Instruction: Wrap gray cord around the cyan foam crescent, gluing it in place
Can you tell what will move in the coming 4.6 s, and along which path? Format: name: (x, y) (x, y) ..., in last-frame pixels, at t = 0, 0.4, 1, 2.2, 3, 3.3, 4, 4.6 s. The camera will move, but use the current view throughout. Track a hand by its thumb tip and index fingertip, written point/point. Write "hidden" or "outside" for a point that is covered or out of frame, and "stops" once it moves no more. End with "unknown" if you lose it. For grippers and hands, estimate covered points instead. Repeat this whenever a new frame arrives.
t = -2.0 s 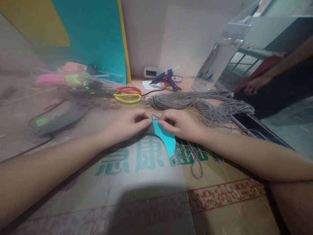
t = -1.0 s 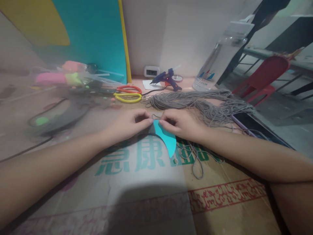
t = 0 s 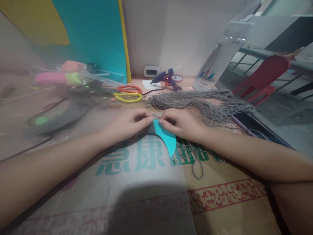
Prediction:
cyan foam crescent partly wrapped in gray cord: (158, 128) (158, 124) (159, 122) (159, 121) (158, 121) (158, 122) (159, 121) (158, 119)
left hand: (154, 119)/(151, 124) (154, 120)/(149, 126) (155, 120)/(150, 124) (149, 122)/(149, 124) (151, 122)/(148, 126) (148, 123)/(148, 126) (153, 121)/(150, 124) (152, 114)/(148, 123)

